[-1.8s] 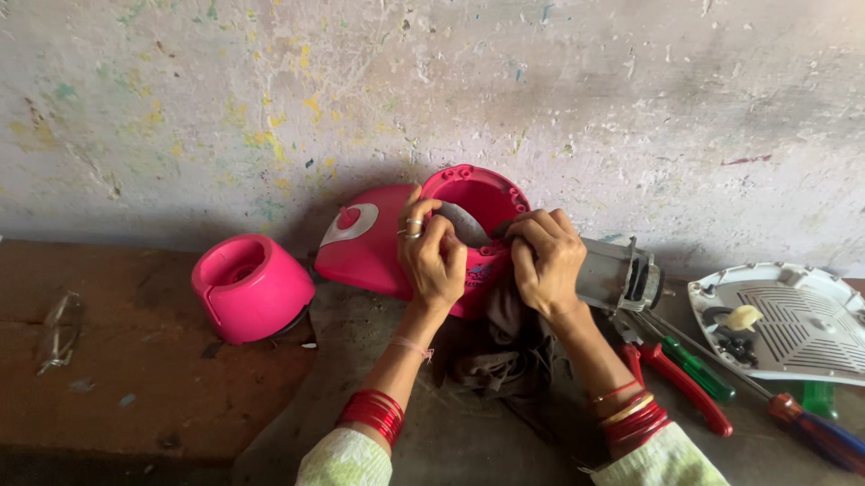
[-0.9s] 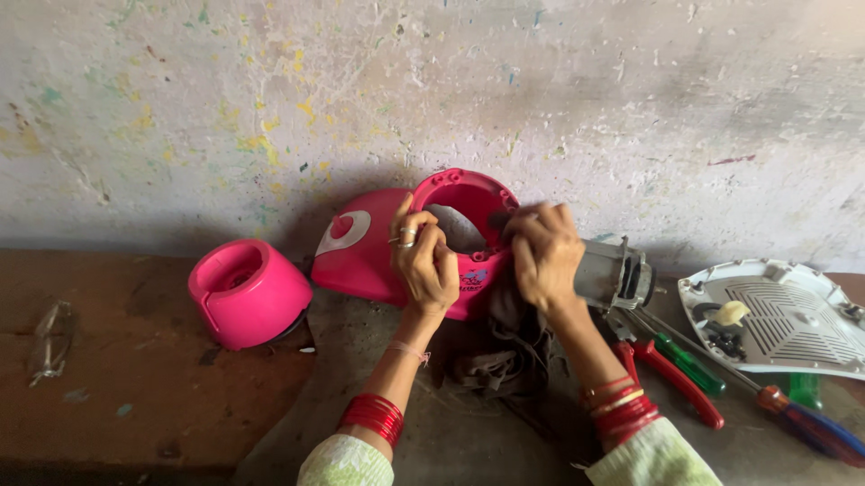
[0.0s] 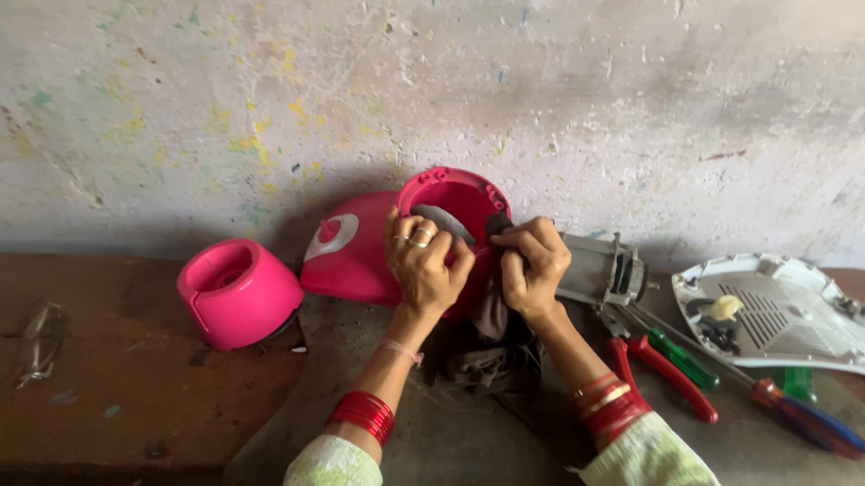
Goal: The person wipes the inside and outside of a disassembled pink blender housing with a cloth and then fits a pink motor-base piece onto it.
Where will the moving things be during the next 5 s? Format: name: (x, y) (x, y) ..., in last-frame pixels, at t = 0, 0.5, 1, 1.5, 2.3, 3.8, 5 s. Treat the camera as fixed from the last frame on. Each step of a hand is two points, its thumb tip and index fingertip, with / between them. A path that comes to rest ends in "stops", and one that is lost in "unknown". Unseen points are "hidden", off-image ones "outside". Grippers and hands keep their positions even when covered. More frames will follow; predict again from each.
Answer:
dark brown cloth: (497, 337) (493, 335) (492, 342) (497, 333) (489, 346) (490, 344) (480, 340)
left hand: (462, 238)/(448, 250) (456, 239)/(446, 249) (452, 236)/(445, 245) (450, 239)/(443, 248) (437, 237)/(440, 229) (428, 237)/(434, 223) (433, 235)/(434, 222)
right hand: (514, 250)/(500, 235) (513, 251)/(495, 235) (502, 251)/(476, 237) (491, 235)/(473, 233) (477, 262)/(464, 253) (472, 260)/(454, 252) (450, 243)/(451, 232)

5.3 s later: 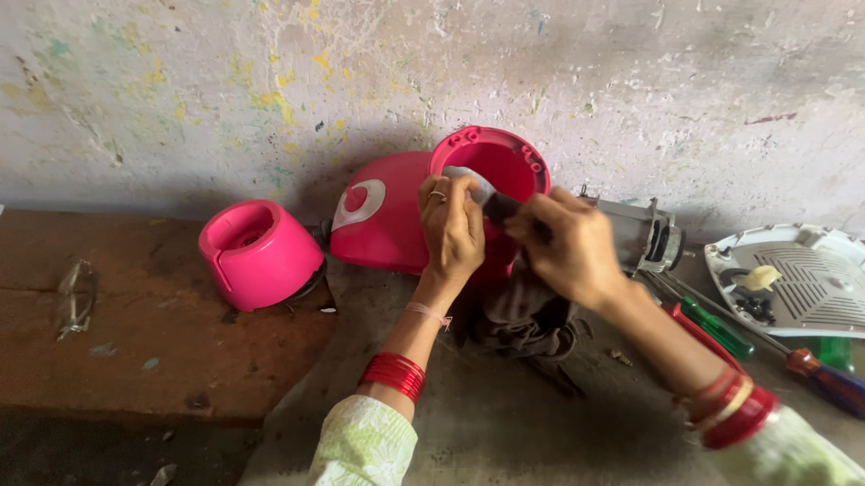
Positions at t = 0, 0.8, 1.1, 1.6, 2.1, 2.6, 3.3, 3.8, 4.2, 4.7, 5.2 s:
large pink blender housing with dial: (437, 211) (435, 215) (435, 221) (433, 223) (428, 221) (428, 223) (476, 222) (460, 245) (468, 231) (483, 201) (439, 176)
dark brown cloth: (527, 305) (538, 303) (570, 278) (547, 279) (529, 308) (569, 270) (561, 293) (559, 297) (564, 296) (568, 292) (568, 286)
left hand: (467, 195)/(475, 185) (481, 203)/(484, 206) (491, 202)/(497, 199) (524, 219)/(520, 199) (517, 221)/(520, 195) (527, 212)/(515, 205) (531, 220)/(519, 226) (440, 161)/(437, 150) (407, 171)/(344, 164) (458, 164)/(364, 182) (396, 138)/(389, 128)
right hand: (522, 228)/(524, 223) (534, 216)/(521, 205) (609, 160)/(605, 143) (577, 158)/(573, 144) (471, 207)/(445, 195) (612, 137)/(602, 126) (600, 174)/(548, 197) (567, 198)/(548, 207) (592, 190)/(576, 194) (614, 184)/(598, 176) (618, 202)/(606, 186)

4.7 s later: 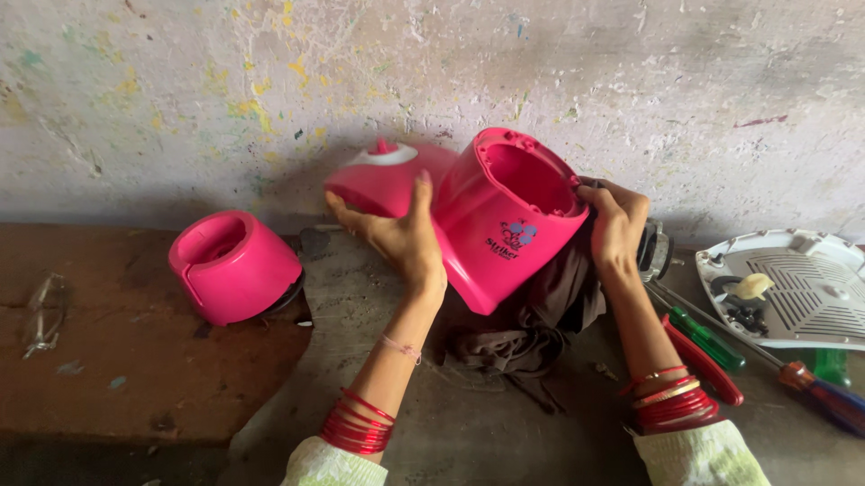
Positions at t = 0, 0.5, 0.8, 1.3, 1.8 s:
large pink blender housing with dial: (453, 212) (403, 188) (406, 184) (406, 175) (400, 174)
dark brown cloth: (547, 305) (543, 300) (528, 310) (517, 314) (518, 323)
left hand: (422, 176)/(325, 196) (353, 151)/(347, 140) (365, 158)/(355, 142) (356, 162)/(344, 182) (349, 164)/(364, 190)
right hand: (592, 192)/(577, 182) (593, 211)/(582, 194) (546, 225)/(553, 215) (496, 224)/(517, 222) (467, 305)/(463, 290)

